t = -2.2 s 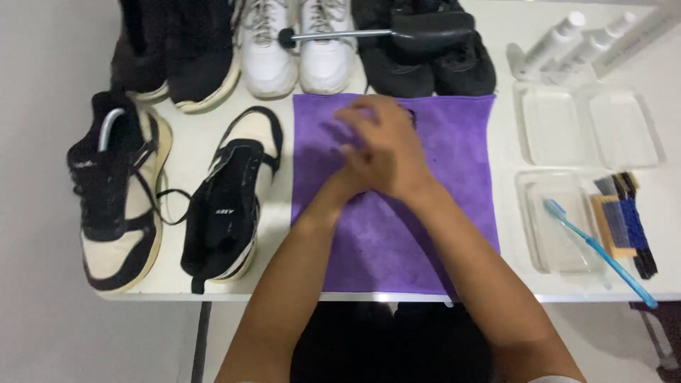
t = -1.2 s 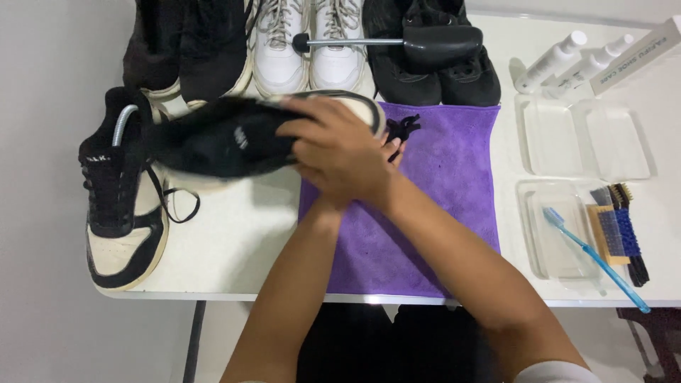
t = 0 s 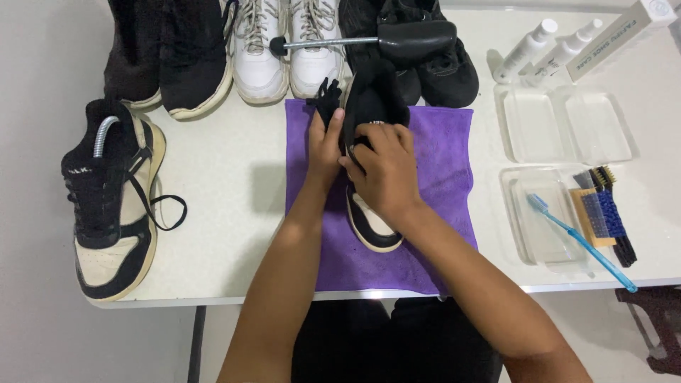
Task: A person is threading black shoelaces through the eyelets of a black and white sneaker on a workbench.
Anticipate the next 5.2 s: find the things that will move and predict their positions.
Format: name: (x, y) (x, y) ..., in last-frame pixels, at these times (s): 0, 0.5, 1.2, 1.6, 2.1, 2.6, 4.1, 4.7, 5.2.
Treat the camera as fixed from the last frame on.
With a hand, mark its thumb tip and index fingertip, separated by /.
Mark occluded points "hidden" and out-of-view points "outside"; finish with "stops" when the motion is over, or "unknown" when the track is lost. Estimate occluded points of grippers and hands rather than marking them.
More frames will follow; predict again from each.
loose black shoelace: (326, 100) (314, 110) (329, 124) (332, 125) (337, 124) (370, 132) (350, 115) (360, 175) (449, 130)
left hand: (339, 107)/(343, 94) (372, 152)/(347, 116) (345, 123)/(338, 137) (346, 129)/(342, 142) (354, 127)/(351, 122) (389, 137)/(370, 119) (315, 104)/(328, 105) (391, 176)/(401, 138) (251, 121)/(276, 101)
right hand: (342, 156)/(358, 160) (439, 133)/(462, 117) (465, 145)/(462, 126) (414, 129)/(418, 116) (419, 111)/(422, 94) (383, 152)/(383, 135) (431, 112)/(428, 111) (390, 155)/(386, 136) (519, 115)/(494, 105)

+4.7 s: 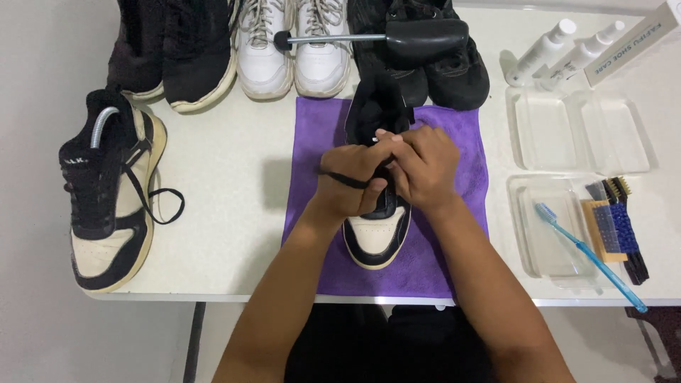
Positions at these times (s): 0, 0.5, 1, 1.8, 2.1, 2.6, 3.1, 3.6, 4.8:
loose black shoelace: (356, 179) (451, 136) (398, 172) (418, 153) (431, 148) (361, 150) (352, 147) (379, 145) (377, 136)
left hand: (388, 182)/(401, 142) (246, 119)/(273, 99) (371, 165)/(387, 126) (402, 156)/(409, 128) (338, 116)/(349, 118) (359, 132)/(345, 74) (339, 121)/(327, 72) (317, 107)/(331, 85) (396, 154)/(392, 155)
right hand: (389, 159)/(385, 139) (526, 123)/(500, 111) (422, 159)/(395, 152) (462, 129)/(456, 128) (485, 107)/(468, 105) (369, 191)/(370, 151) (384, 164)/(389, 169) (398, 157)/(403, 168) (390, 143)/(387, 139)

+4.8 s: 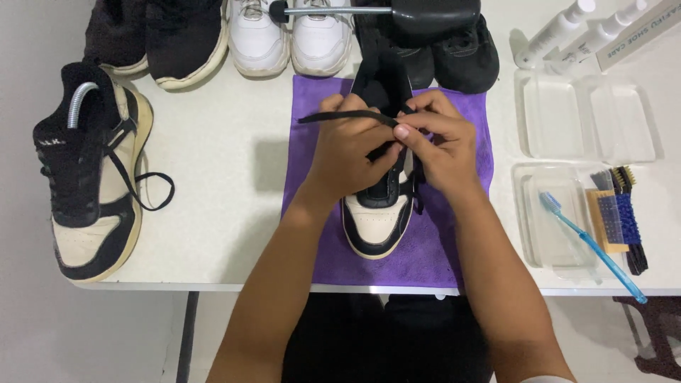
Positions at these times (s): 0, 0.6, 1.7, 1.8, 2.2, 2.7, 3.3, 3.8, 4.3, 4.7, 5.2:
loose black shoelace: (383, 119) (402, 137) (450, 145) (448, 145) (440, 145) stops
left hand: (404, 140)/(399, 140) (362, 99)/(369, 105) (368, 108)/(361, 135) (363, 104)/(357, 136) (352, 104)/(352, 137) (352, 105)/(353, 137) (353, 105)/(354, 138) (363, 108)/(356, 136) (389, 139)/(359, 155) (374, 132)/(348, 152) (372, 130)/(343, 152)
right hand: (396, 127)/(393, 123) (414, 142)/(424, 155) (375, 178)/(377, 182) (371, 181)/(373, 183) (364, 187)/(369, 193) (359, 183)/(369, 185) (367, 190)/(381, 194) (362, 193)/(377, 195) (366, 189)/(379, 191) (364, 187)/(367, 187) (364, 189)/(361, 186)

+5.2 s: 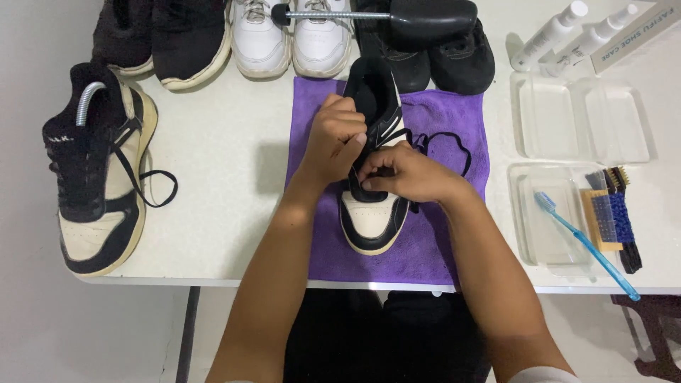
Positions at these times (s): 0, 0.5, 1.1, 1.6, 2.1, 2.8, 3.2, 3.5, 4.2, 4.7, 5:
left hand: (370, 128)/(342, 150) (374, 129)/(346, 151) (354, 186)/(367, 151) (353, 188)/(362, 159) (354, 189)/(358, 163) (356, 190)/(358, 166) (356, 188)/(364, 161) (357, 187)/(361, 160) (363, 178)/(363, 157) (360, 185)/(361, 155) (355, 183)/(354, 157)

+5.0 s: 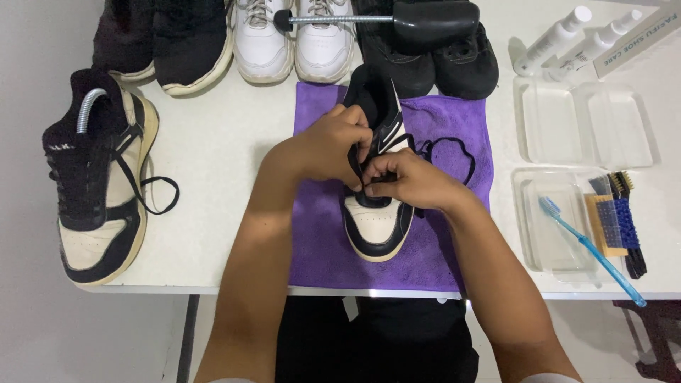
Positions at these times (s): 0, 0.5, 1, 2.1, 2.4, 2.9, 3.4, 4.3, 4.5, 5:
loose black shoelace: (438, 149) (438, 149) (438, 149) (428, 143) (432, 144) (414, 152) (440, 147) (439, 148) (439, 147) (432, 144)
left hand: (359, 189)/(357, 163) (358, 190)/(352, 165) (358, 187)/(350, 165) (373, 147)/(368, 144) (378, 147)/(367, 148) (371, 139)/(363, 144) (371, 135)/(363, 144) (370, 131)/(361, 138) (370, 134)/(359, 141) (358, 185)/(357, 164)
right hand: (365, 194)/(363, 190) (365, 192)/(362, 192) (361, 192)/(360, 191) (377, 149)/(371, 149) (377, 151)/(371, 150) (400, 120)/(415, 110) (371, 140)/(372, 137) (373, 133)/(370, 132) (373, 139)/(372, 138) (368, 167)/(366, 165)

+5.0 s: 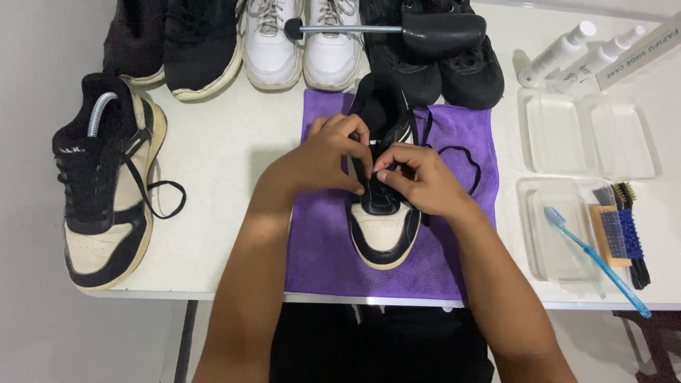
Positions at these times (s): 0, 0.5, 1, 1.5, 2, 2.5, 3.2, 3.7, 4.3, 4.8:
left hand: (367, 193)/(366, 172) (362, 196)/(360, 180) (365, 201)/(366, 183) (365, 199)/(365, 189) (365, 198)/(361, 189) (365, 200)/(360, 188) (362, 197)/(358, 187) (365, 198)/(359, 185) (365, 199)/(359, 184) (365, 200)/(366, 171)
right hand: (377, 175)/(375, 173) (368, 193)/(368, 189) (370, 198)/(370, 199) (367, 199)/(365, 197) (368, 203)/(366, 201) (365, 197)/(362, 185) (364, 203)/(362, 184) (367, 201)/(364, 176) (362, 210)/(360, 173) (369, 211)/(371, 168)

